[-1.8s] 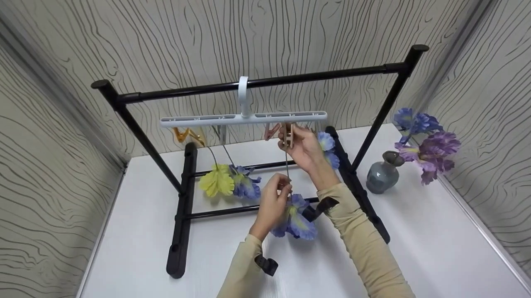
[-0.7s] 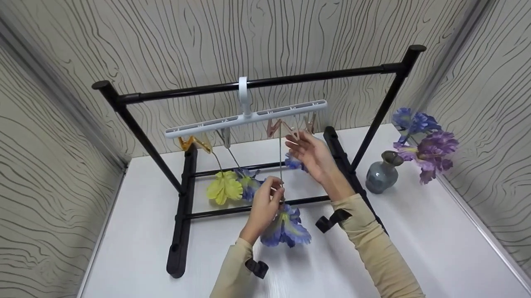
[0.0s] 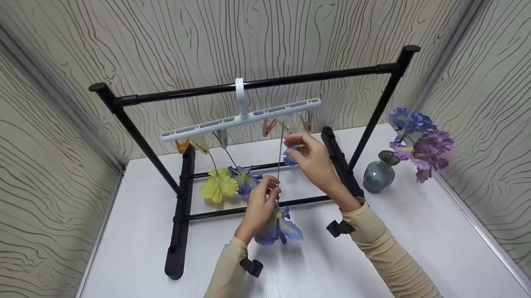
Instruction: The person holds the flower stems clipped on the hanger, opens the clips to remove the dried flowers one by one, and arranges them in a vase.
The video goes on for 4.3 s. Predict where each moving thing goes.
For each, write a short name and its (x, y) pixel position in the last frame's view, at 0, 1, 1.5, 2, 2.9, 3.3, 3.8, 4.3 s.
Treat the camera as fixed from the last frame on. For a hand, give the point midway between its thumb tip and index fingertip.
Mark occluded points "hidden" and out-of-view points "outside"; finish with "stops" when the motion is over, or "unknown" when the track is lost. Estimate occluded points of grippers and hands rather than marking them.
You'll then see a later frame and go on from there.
blue iris flower: (280, 226) (237, 195) (238, 186) (236, 188) (267, 180) (285, 155) (373, 101) (421, 107)
left hand: (286, 193) (280, 194) (281, 191) (277, 183) (225, 165) (225, 164) (229, 163) (236, 164)
right hand: (292, 153) (304, 183) (311, 191) (315, 190) (346, 182) (357, 174) (377, 159) (404, 152)

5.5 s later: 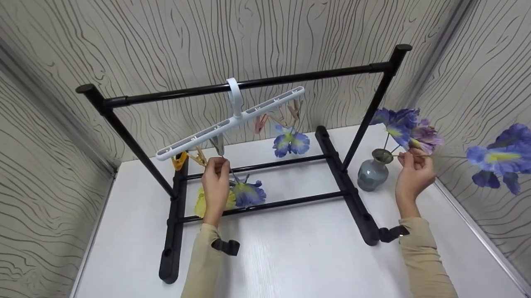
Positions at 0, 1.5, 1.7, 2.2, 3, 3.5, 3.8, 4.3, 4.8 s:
blue iris flower: (498, 157) (458, 144) (452, 147) (441, 153) (431, 149) stops
blue iris flower: (247, 194) (245, 197) (245, 196) (245, 197) (243, 200) (244, 203) (244, 204) (245, 206) (245, 209)
left hand: (234, 169) (233, 169) (233, 169) (233, 169) (232, 171) (235, 176) (235, 179) (236, 182) (238, 183)
right hand: (414, 158) (404, 161) (402, 163) (400, 166) (373, 164) (355, 150) (340, 139) (296, 136) (257, 145)

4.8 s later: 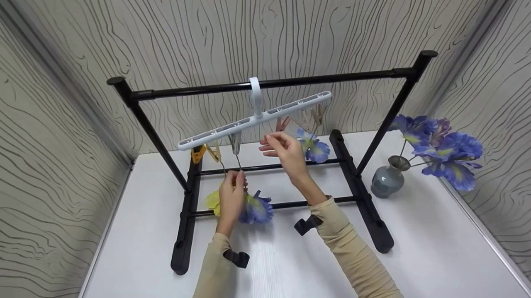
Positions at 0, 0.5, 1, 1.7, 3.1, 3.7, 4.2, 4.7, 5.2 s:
blue iris flower: (256, 208) (256, 210) (258, 212) (258, 215) (255, 226) (257, 228) (252, 230) (240, 230) (214, 200)
left hand: (250, 182) (250, 182) (253, 183) (254, 185) (254, 193) (260, 194) (262, 195) stops
right hand: (272, 145) (258, 144) (248, 140) (242, 142) (244, 138) (252, 143) (260, 158) (273, 171) (283, 191)

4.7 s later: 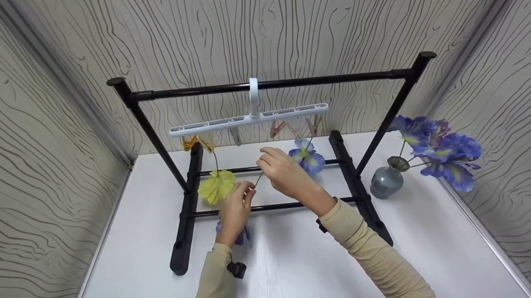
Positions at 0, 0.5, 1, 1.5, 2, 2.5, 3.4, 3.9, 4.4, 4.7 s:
blue iris flower: (239, 230) (214, 201) (214, 195) (237, 210) (249, 217) (261, 181) (379, 104) (453, 95) (462, 88) (455, 93)
left hand: (261, 196) (261, 198) (256, 190) (227, 176) (221, 169) (222, 162) (221, 153) (221, 149) (225, 148) (227, 150)
right hand: (272, 171) (283, 192) (295, 199) (310, 204) (325, 204) (336, 196) (365, 178) (392, 164) (414, 158) (418, 159)

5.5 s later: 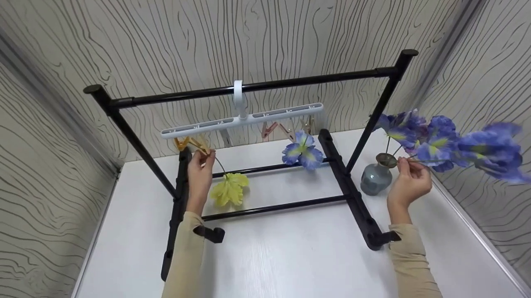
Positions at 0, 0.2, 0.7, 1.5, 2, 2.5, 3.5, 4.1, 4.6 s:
blue iris flower: (493, 153) (479, 194) (456, 204) (462, 186) (441, 185) stops
yellow iris flower: (230, 189) (226, 189) (226, 195) (223, 194) (224, 196) (221, 198) (226, 211) (227, 217) (229, 222)
left hand: (220, 159) (219, 160) (219, 160) (218, 161) (220, 163) (219, 166) (226, 179) (228, 182) (230, 185)
right hand: (410, 166) (407, 170) (404, 173) (401, 172) (396, 178) (368, 170) (310, 144) (273, 150) (244, 153)

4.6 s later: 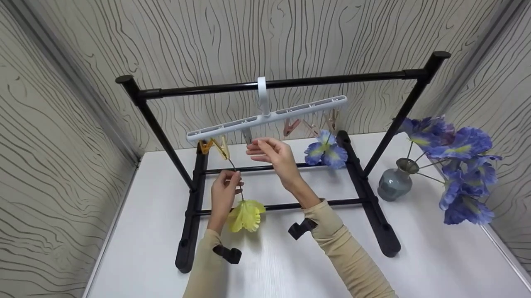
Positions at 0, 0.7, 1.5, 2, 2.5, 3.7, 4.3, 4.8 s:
yellow iris flower: (246, 215) (248, 222) (249, 225) (254, 226) (253, 227) (247, 222) (208, 185) (211, 169)
left hand: (246, 181) (247, 183) (248, 185) (250, 184) (250, 185) (256, 186) stops
right hand: (262, 150) (239, 146) (225, 148) (227, 146) (228, 144) (246, 157) (263, 186) (271, 200)

